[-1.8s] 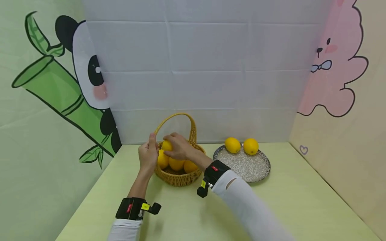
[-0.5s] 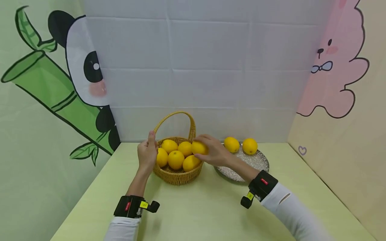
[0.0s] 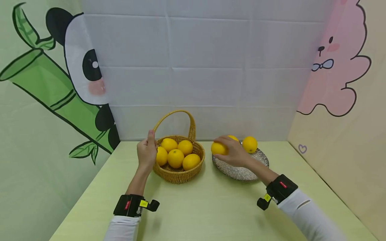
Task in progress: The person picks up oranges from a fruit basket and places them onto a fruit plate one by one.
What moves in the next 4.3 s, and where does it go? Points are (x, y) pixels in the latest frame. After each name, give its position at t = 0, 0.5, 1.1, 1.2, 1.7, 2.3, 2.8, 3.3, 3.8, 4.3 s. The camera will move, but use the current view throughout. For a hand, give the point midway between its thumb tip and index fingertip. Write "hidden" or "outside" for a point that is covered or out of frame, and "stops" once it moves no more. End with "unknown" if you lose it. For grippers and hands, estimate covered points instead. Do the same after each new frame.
yellow orange: (220, 149) (240, 151) (257, 152) stops
right hand: (208, 148) (229, 150) (247, 153) (248, 153) (250, 156) (251, 156) (253, 155) (253, 155) (249, 152) (239, 145)

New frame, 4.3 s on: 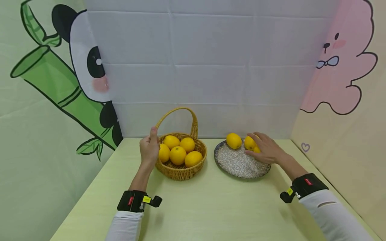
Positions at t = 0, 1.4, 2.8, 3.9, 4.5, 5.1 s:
yellow orange: (177, 155) (177, 155) (177, 155) (174, 155) (179, 149) (189, 147)
right hand: (241, 143) (189, 147) (165, 155) (166, 154) (172, 149) (181, 147)

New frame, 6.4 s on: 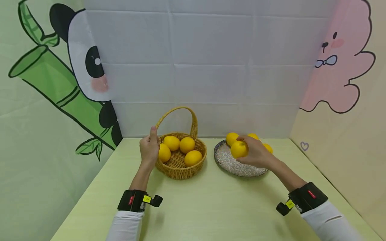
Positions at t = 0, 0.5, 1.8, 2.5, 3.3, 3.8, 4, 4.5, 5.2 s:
yellow orange: (239, 149) (257, 151) (259, 160) (259, 161) stops
right hand: (231, 149) (249, 153) (249, 162) (250, 162) (248, 156) (244, 151) (241, 150) (220, 148) (190, 150)

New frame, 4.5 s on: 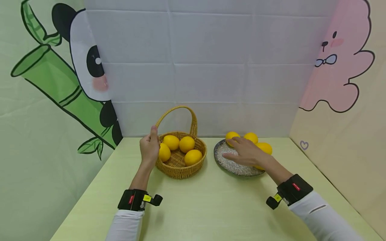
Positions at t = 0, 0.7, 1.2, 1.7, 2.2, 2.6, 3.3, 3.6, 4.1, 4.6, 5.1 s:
yellow orange: (193, 157) (193, 157) (193, 157) (190, 157) (190, 157) (190, 157) (190, 153) (192, 146) (215, 131) (222, 137) (222, 141)
right hand: (219, 147) (190, 149) (179, 153) (178, 158) (179, 160) (180, 161) (179, 151) (182, 143) (206, 127) (215, 133) (215, 136)

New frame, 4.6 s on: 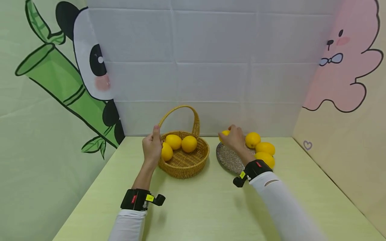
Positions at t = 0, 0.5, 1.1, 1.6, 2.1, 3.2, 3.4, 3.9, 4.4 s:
yellow orange: (226, 137) (225, 141) (224, 143) (223, 147) (223, 146) (224, 143) (224, 143) (224, 146) (224, 146)
right hand: (218, 132) (218, 135) (216, 137) (213, 143) (216, 140) (218, 136) (218, 136) (215, 137) (211, 139)

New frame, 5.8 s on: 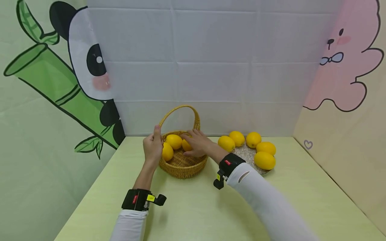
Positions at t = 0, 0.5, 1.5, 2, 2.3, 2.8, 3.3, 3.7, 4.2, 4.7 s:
yellow orange: (189, 144) (189, 144) (185, 148) (182, 148) (184, 149) (195, 149) (207, 147) (222, 146) (228, 152) (228, 159)
right hand: (177, 144) (175, 149) (176, 149) (174, 150) (177, 149) (187, 149) (200, 148) (213, 147) (219, 154) (219, 162)

